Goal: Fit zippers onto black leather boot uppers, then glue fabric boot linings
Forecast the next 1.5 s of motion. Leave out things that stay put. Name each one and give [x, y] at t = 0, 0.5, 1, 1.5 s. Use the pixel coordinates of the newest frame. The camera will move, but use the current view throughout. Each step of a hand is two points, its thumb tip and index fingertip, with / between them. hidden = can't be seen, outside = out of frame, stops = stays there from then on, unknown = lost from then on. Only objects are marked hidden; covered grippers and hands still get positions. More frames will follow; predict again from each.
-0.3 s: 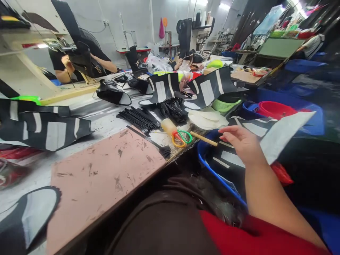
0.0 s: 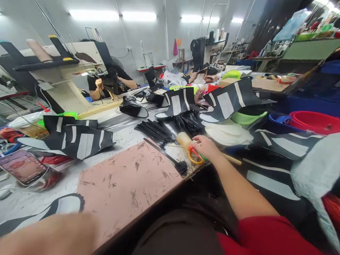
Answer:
bunch of black zippers: [188, 123] [184, 117] [178, 122] [174, 119]
right hand: [194, 142]/[194, 140] [172, 123]/[173, 123] [178, 118]/[179, 119] [179, 124]/[176, 126]

